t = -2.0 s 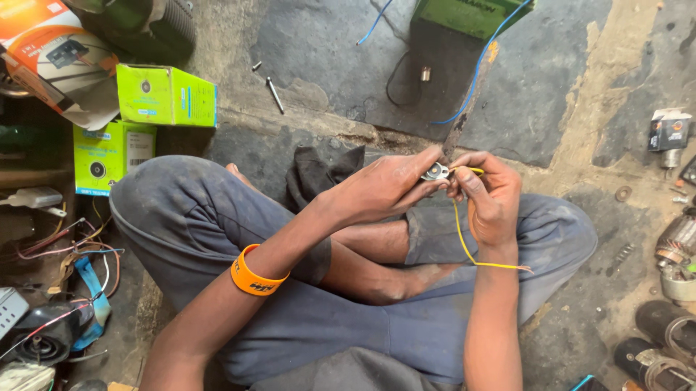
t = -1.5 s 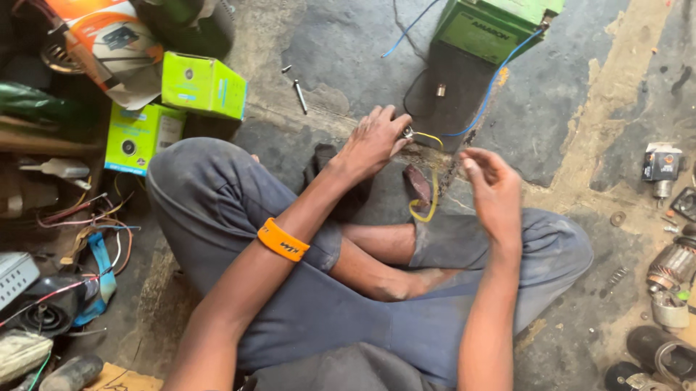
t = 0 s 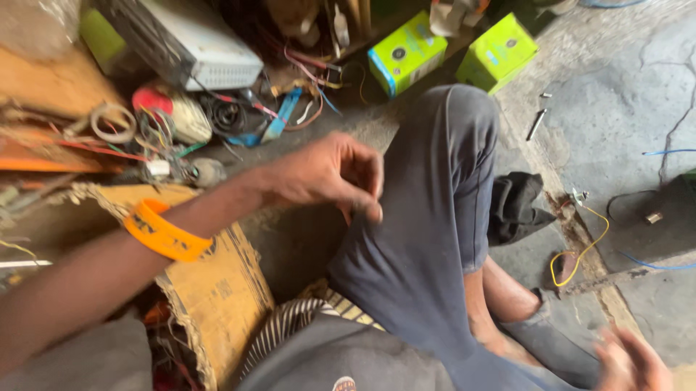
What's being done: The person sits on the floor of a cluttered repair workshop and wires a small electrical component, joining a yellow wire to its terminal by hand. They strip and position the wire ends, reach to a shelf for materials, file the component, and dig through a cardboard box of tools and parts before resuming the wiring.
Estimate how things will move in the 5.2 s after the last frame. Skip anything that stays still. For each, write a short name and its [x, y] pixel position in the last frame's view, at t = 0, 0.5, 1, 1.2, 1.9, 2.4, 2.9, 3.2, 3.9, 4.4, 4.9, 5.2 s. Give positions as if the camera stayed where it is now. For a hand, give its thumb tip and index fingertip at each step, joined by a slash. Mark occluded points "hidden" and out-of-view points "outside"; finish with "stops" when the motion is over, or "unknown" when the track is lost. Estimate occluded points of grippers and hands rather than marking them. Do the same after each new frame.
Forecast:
pale wooden-handled brush: hidden hidden hidden hidden hidden hidden [196, 287] [142, 247] [97, 289] stops
left hand: [372, 214]/[367, 206] [400, 313]/[431, 295] [441, 311]/[448, 296] [464, 321]/[466, 312] [544, 370]/[529, 363] [311, 260]/[351, 212] [266, 358]/[270, 353] [175, 254]/[181, 249] [197, 294]/[196, 294] outside [237, 371]/[243, 357] [238, 370]/[243, 354]
right hand: [582, 300]/[628, 296] [398, 225]/[416, 201] [367, 213]/[382, 190] [335, 208]/[348, 184] [304, 201]/[317, 177] [323, 191]/[333, 169] [343, 190]/[353, 172] [342, 189]/[352, 175] [340, 191]/[352, 177] [335, 193]/[345, 178] [334, 196]/[345, 179] [332, 197]/[342, 180]

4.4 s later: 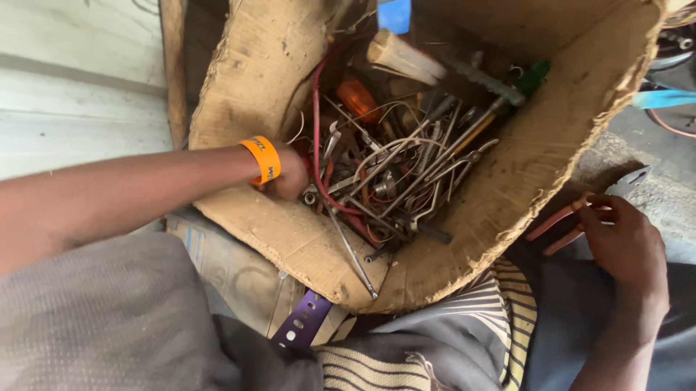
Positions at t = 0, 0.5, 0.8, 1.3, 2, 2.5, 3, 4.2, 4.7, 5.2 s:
left hand: [291, 197]/[297, 204] [299, 187]/[310, 182] [299, 187]/[312, 180] [408, 208]/[401, 213] outside outside outside outside outside outside
right hand: [581, 204]/[594, 199] [575, 204]/[591, 199] [576, 204]/[591, 199] [582, 205]/[591, 195] outside outside outside outside outside outside

